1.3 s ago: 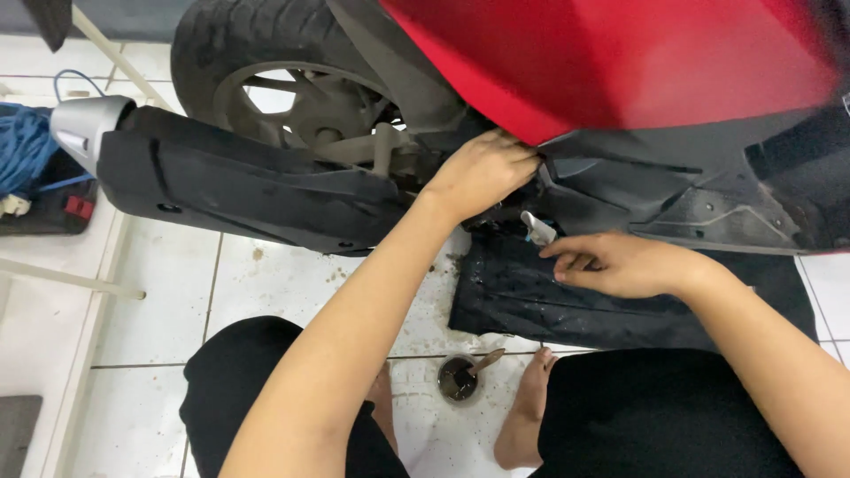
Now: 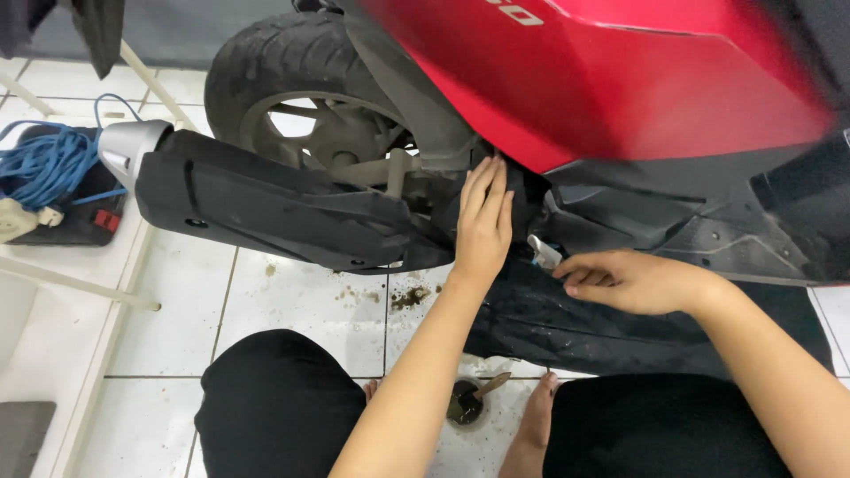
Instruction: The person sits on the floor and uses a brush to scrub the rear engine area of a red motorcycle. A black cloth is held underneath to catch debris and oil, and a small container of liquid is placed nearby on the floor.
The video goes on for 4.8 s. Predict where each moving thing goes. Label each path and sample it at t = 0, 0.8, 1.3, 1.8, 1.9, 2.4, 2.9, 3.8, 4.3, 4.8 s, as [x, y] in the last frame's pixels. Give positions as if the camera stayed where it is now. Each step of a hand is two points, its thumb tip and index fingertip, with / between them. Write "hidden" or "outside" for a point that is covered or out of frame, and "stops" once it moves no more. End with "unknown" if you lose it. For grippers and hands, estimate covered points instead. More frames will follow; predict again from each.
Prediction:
left hand: [508, 194]/[504, 164] [495, 200]/[504, 174] [535, 201]/[529, 170] [533, 209]/[534, 170] [529, 198]/[528, 167] [525, 184]/[519, 157] [542, 191]/[536, 170] [534, 192]/[529, 168] [521, 167]/[520, 151] [495, 202]/[480, 164]
right hand: [572, 293]/[554, 278] [576, 290]/[555, 278] [583, 292]/[562, 279] [578, 284]/[567, 276] [576, 283]/[566, 273] [577, 283]/[568, 273] [564, 279]/[559, 270] [578, 282]/[572, 272] stops

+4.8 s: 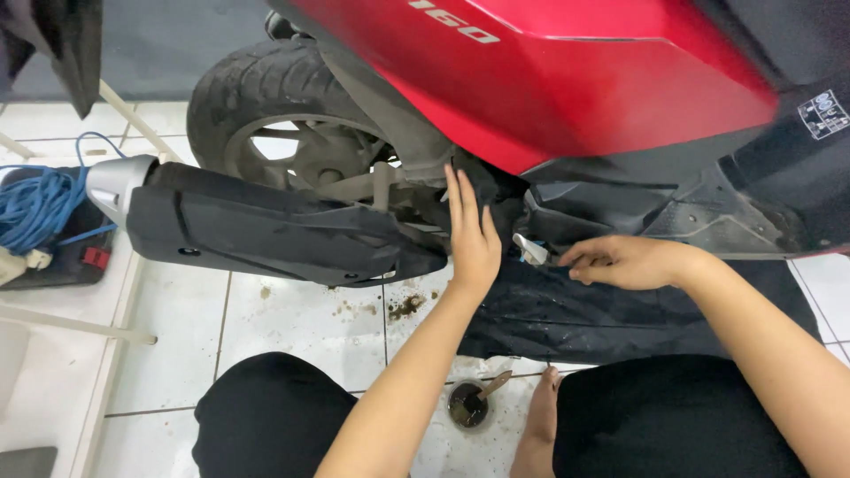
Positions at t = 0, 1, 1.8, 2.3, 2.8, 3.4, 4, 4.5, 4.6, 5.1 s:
black wiping rag: [486, 197] [461, 219] [455, 226] [469, 219] [464, 226] [466, 225] [468, 257] [457, 307] [446, 303] [472, 284]
left hand: [481, 205]/[463, 169] [486, 241]/[482, 211] [474, 254]/[472, 228] [472, 227]/[470, 200] [467, 243]/[462, 215] [480, 244]/[475, 213] [503, 276]/[512, 254] [484, 251]/[475, 245] [481, 237]/[468, 237] [441, 298]/[425, 292]
right hand: [570, 274]/[562, 264] [565, 276]/[555, 268] [571, 277]/[565, 263] [567, 271]/[563, 261] [560, 281]/[557, 267] [564, 285]/[560, 274] [566, 291]/[561, 278] [469, 284]/[472, 258] [467, 254]/[459, 232] [513, 256]/[510, 262]

